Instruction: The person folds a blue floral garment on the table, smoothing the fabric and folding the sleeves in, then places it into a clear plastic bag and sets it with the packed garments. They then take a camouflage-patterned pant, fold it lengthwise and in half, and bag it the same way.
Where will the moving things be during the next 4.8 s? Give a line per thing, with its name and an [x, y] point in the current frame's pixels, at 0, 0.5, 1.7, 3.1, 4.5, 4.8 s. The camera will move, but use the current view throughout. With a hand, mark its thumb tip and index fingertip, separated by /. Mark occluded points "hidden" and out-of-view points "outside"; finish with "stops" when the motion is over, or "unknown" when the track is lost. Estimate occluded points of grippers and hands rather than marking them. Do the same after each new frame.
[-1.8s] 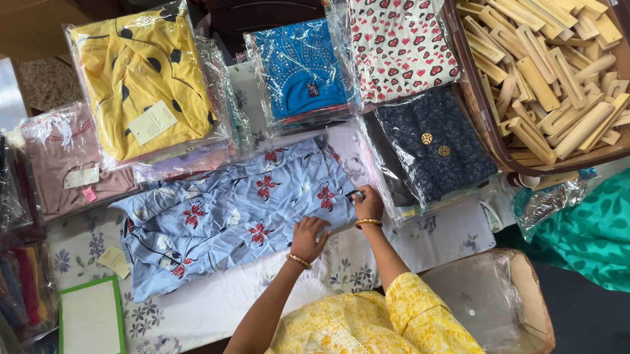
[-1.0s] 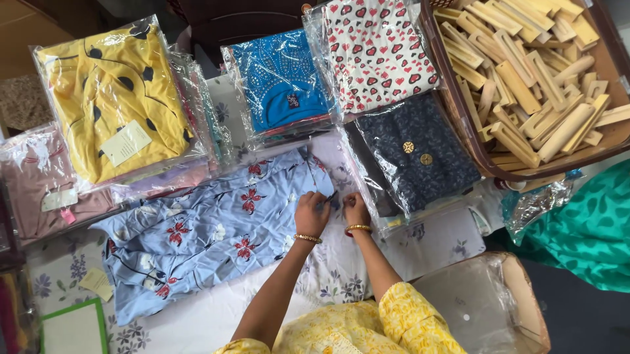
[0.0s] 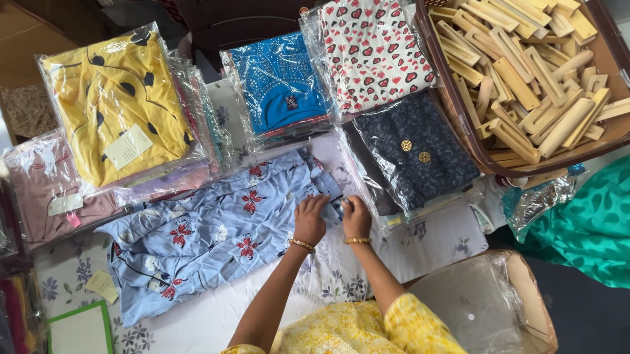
blue floral garment: [219, 234] [222, 230] [219, 252] [212, 264] [219, 259] [219, 262]
left hand: [318, 220]/[329, 199] [220, 271]/[199, 266] [128, 325]/[118, 316] [299, 255]/[305, 246] [221, 286]/[218, 271] [170, 300]/[159, 285]
right hand: [343, 200]/[347, 200] [331, 211]/[335, 199] [344, 244]/[356, 224] [323, 221]/[329, 208] [325, 237]/[328, 231] [323, 229]/[325, 216]

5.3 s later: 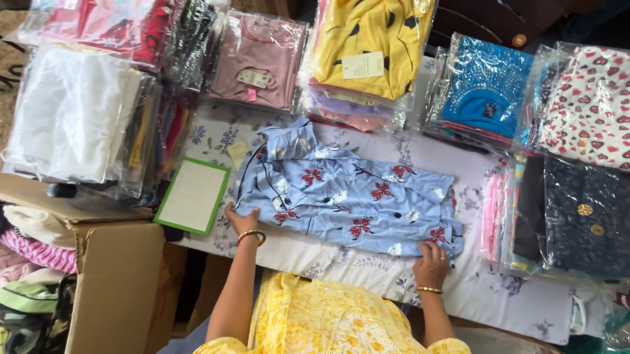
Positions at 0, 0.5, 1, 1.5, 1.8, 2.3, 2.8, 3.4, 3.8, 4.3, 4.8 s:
left hand: [257, 206]/[229, 201] [250, 216]/[224, 205] [246, 212]/[220, 191] [264, 203]/[251, 188] [270, 196]/[244, 174] [290, 214]/[280, 200] [257, 208]/[253, 210] [264, 207]/[252, 187] [286, 145]/[272, 133] [269, 115]/[266, 116] [263, 101]/[264, 104]
right hand: [423, 257]/[419, 244] [413, 268]/[410, 250] [435, 262]/[433, 260] [419, 258]/[414, 247] [415, 252]/[413, 239] [319, 253]/[306, 238] [318, 232]/[316, 219] [359, 222]/[356, 213] [430, 205]/[437, 191] [438, 179]/[442, 180] [443, 162]/[445, 158]

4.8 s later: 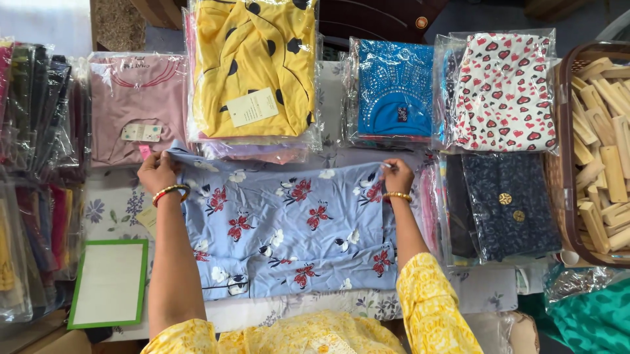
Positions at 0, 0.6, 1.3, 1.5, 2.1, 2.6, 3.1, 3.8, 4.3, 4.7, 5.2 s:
blue floral garment: [288, 228] [284, 250] [295, 247] [293, 244] [286, 231] [287, 234] [281, 230] [281, 231] [292, 234] stops
left hand: [166, 150]/[168, 152] [175, 254]/[171, 251] [197, 220]/[199, 196] [181, 212]/[184, 201] [222, 249]/[206, 229] [211, 224]/[226, 211] [221, 209]/[222, 205] [377, 245]/[387, 226] [381, 224]/[383, 199] [379, 256]/[396, 230] [371, 240]/[377, 227]
right hand: [382, 166]/[384, 161] [397, 232]/[396, 226] [376, 226]/[379, 205] [388, 221]/[393, 210] [354, 244]/[355, 226] [348, 251]/[348, 236] [375, 247]/[375, 235] [401, 222]/[401, 217] [403, 220]/[408, 209] [402, 217]/[409, 205] [391, 220]/[408, 204]

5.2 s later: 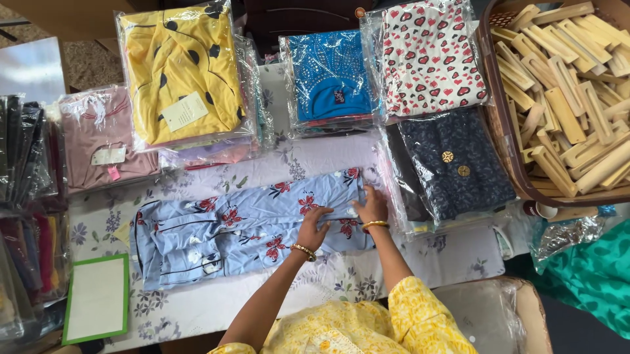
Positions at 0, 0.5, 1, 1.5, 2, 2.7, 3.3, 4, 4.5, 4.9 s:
blue floral garment: [250, 227] [242, 230] [239, 231] [243, 231] [244, 232] [246, 232] [245, 234] [231, 239] stops
left hand: [328, 225]/[330, 211] [332, 226]/[338, 211] [345, 218]/[351, 208] [336, 218]/[340, 213] [336, 218]/[340, 212] [337, 217]/[341, 212] [340, 222]/[348, 198] [305, 219]/[306, 212] [299, 228]/[293, 207] [314, 229]/[313, 216]
right hand: [352, 205]/[366, 187] [361, 216]/[368, 206] [363, 215]/[368, 206] [356, 210]/[365, 199] [362, 224]/[365, 205] [357, 208]/[367, 190] [358, 207]/[367, 195] [317, 238]/[311, 224] [313, 245]/[311, 226] [324, 233]/[333, 214]

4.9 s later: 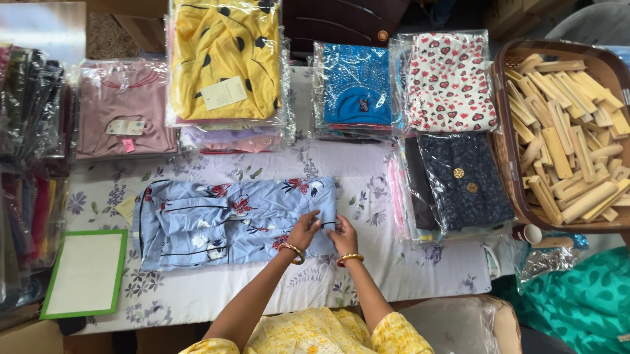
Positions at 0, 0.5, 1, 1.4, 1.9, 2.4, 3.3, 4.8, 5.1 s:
blue floral garment: [236, 222] [225, 221] [223, 213] [186, 212] [193, 207] [229, 185] [300, 209] [297, 218] [301, 208]
left hand: [319, 224]/[319, 212] [292, 234]/[274, 217] [271, 239]/[260, 223] [164, 244]/[156, 236] [163, 239]/[143, 232] [179, 216]/[184, 196] [250, 240]/[261, 234] [272, 183]/[273, 168] [299, 196]/[303, 174]
right hand: [326, 230]/[337, 213] [299, 206]/[284, 200] [273, 178]/[269, 176] [159, 172]/[156, 168] [163, 177]/[157, 167] [282, 178]/[281, 166] [339, 251]/[334, 242] [326, 190]/[332, 175] [307, 193]/[319, 173]

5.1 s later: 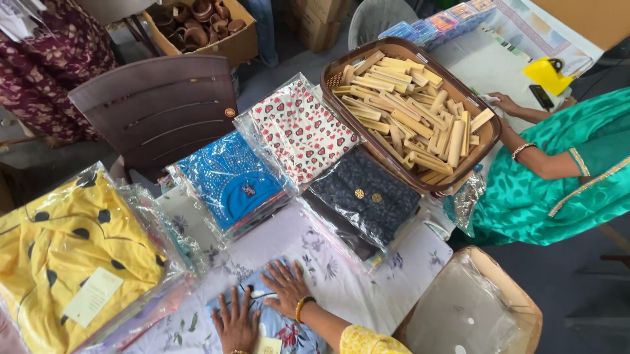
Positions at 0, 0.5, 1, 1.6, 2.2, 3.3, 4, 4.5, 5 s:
blue floral garment: [268, 320] [265, 312] [265, 330] [274, 351] [273, 338] [270, 316] [269, 336] stops
left hand: [258, 309]/[246, 287] [257, 304]/[243, 283] [263, 349]/[247, 322] outside outside outside outside outside outside
right hand: [263, 301]/[261, 272] [262, 298]/[259, 269] [289, 324]/[281, 295] [323, 344]/[319, 324] outside [292, 332]/[285, 329] [422, 317]/[420, 308] [442, 343]/[462, 328] [425, 319]/[429, 326]

